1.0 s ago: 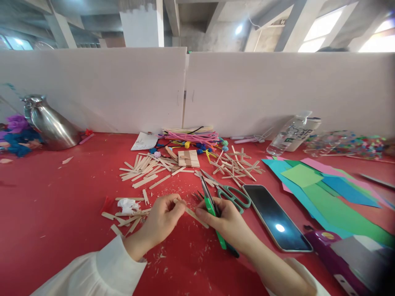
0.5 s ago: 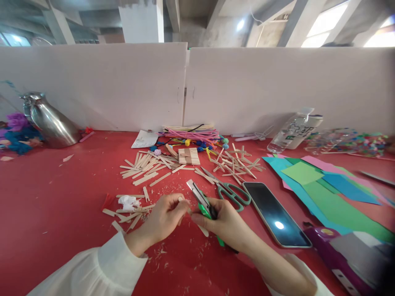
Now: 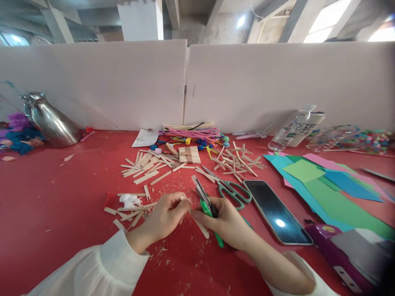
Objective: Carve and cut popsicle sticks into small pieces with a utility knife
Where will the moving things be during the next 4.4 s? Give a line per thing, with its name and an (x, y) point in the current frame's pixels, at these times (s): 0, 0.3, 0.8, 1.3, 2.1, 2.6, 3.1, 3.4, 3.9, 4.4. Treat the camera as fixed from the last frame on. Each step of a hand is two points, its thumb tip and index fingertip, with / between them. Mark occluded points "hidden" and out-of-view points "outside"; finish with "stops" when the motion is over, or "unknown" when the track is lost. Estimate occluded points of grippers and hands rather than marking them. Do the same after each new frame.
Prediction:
green and black utility knife: (207, 207) (210, 208) (213, 208) (210, 206) (200, 214) (210, 205) (204, 207) (202, 210) (212, 212) (207, 207)
long wooden popsicle stick: (198, 223) (200, 220) (192, 206) (187, 198) (183, 196) (189, 195) (188, 208) (191, 219) (199, 227) (196, 217)
left hand: (191, 200)/(181, 217) (191, 200)/(181, 217) (186, 193)/(180, 212) (193, 200)/(186, 212) (189, 205)/(181, 211) (192, 199)/(186, 208) (186, 191)/(187, 207) (190, 199)/(184, 215) (192, 198)/(199, 207) (190, 194)/(189, 205)
right hand: (191, 214)/(202, 225) (194, 210)/(199, 219) (196, 213)/(200, 217) (193, 210)/(201, 217) (197, 221)/(207, 224) (190, 207)/(198, 210) (187, 215)/(192, 213) (188, 218)/(197, 225) (193, 218)/(199, 225) (191, 213)/(197, 224)

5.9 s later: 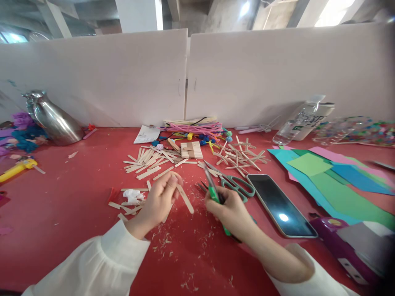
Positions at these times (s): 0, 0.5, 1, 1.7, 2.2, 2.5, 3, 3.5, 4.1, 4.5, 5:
green and black utility knife: (215, 196) (227, 195) (239, 178) (261, 190) (242, 217) (245, 219) (242, 217) (240, 210) (248, 224) (246, 225) (249, 222)
long wooden popsicle stick: (185, 198) (190, 227) (193, 221) (194, 219) (193, 220) (194, 221) (194, 222) (195, 223) (192, 228) (193, 225) (194, 219)
left hand: (180, 178)/(182, 190) (190, 203)/(190, 195) (200, 242)/(194, 206) (178, 284)/(200, 229) outside/(203, 232) outside/(203, 232) outside/(202, 233) outside/(203, 233) (188, 253)/(197, 237) (187, 249)/(195, 237) (185, 236)/(192, 225)
right hand: (205, 203)/(211, 205) (219, 202)/(218, 197) (237, 172)/(232, 156) (230, 186)/(232, 182) (208, 213)/(205, 213) (206, 214)/(202, 216) (206, 212)/(203, 217) (207, 205)/(209, 209) (208, 215)/(205, 213) (209, 217)/(203, 218) (212, 213)/(208, 215)

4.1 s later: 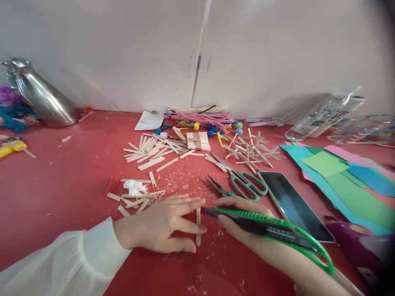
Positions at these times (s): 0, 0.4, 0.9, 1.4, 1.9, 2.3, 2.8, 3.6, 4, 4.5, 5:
green and black utility knife: (268, 229) (266, 229) (269, 225) (266, 228) (268, 235) (250, 215) (259, 212) (249, 221) (251, 200) (260, 231) (260, 232)
long wooden popsicle stick: (199, 225) (200, 222) (201, 216) (200, 216) (200, 216) (200, 216) (200, 216) stops
left hand: (196, 254)/(204, 235) (193, 249)/(201, 234) (192, 234)/(199, 222) (191, 233)/(195, 226) (192, 236)/(195, 226) (192, 232)/(194, 228) (192, 229)/(195, 227) (193, 228)/(195, 227) (191, 228)/(194, 228) (192, 228)/(193, 230) (192, 228)/(195, 227)
right hand: (220, 215)/(215, 211) (220, 216)/(213, 217) (224, 212)/(219, 214) (222, 212)/(216, 214) (221, 213)/(215, 217) (216, 207)/(215, 217) (218, 205)/(218, 209) (215, 209)/(216, 218) (218, 200)/(220, 204) (221, 216)/(214, 220) (220, 215)/(215, 220)

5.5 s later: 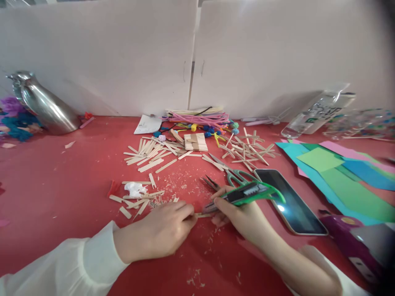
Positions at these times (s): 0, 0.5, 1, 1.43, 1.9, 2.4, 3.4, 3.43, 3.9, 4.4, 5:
green and black utility knife: (246, 195) (252, 203) (253, 215) (261, 218) (258, 220) (255, 223) (254, 253) (255, 256) (283, 260) (247, 271) (227, 240)
left hand: (188, 227)/(192, 227) (186, 218)/(193, 220) (184, 218)/(192, 218) (189, 224)/(197, 214) (198, 269)/(210, 226) (197, 272)/(210, 228) (200, 260)/(206, 230) (199, 259)/(206, 230) (196, 243)/(204, 229) (198, 233)/(205, 225) (195, 232)/(204, 226)
right hand: (212, 198)/(215, 201) (218, 202)/(217, 207) (218, 204)/(215, 209) (218, 207)/(217, 217) (217, 206)/(214, 213) (215, 209)/(215, 217) (232, 244)/(228, 219) (232, 248)/(229, 221) (268, 263)/(258, 238) (251, 274)/(244, 253) (241, 261)/(224, 235)

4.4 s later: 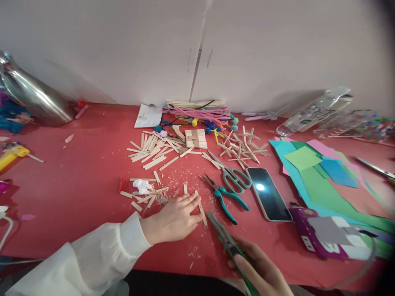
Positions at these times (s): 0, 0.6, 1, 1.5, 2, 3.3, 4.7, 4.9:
green and black utility knife: (231, 247) (220, 228) (218, 226) (213, 216) (226, 229) (226, 224) (223, 222) (226, 223)
right hand: (234, 249)/(231, 234) (230, 243)/(218, 224) (232, 245)/(217, 224) (242, 242)/(216, 224) (226, 224)/(211, 215) (230, 227)/(215, 212) (228, 226)/(211, 217) (222, 224)/(211, 217)

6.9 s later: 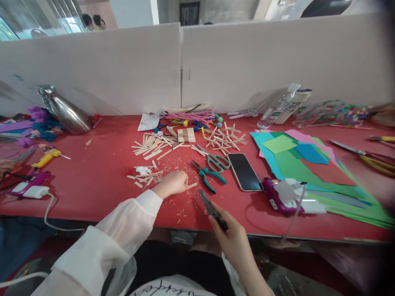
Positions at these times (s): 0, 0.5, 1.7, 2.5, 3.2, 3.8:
green and black utility knife: (214, 212) (205, 205) (203, 207) (201, 204) (204, 205) (197, 203)
left hand: (185, 184)/(184, 190) (187, 186)/(186, 188) (181, 192)/(185, 187) (181, 224)/(192, 197) (180, 228)/(193, 198) (181, 229)/(192, 199)
right hand: (212, 215)/(210, 203) (206, 207)/(202, 197) (205, 211)/(201, 201) (204, 207)/(200, 197) (204, 207)/(198, 200) (202, 204)/(198, 197)

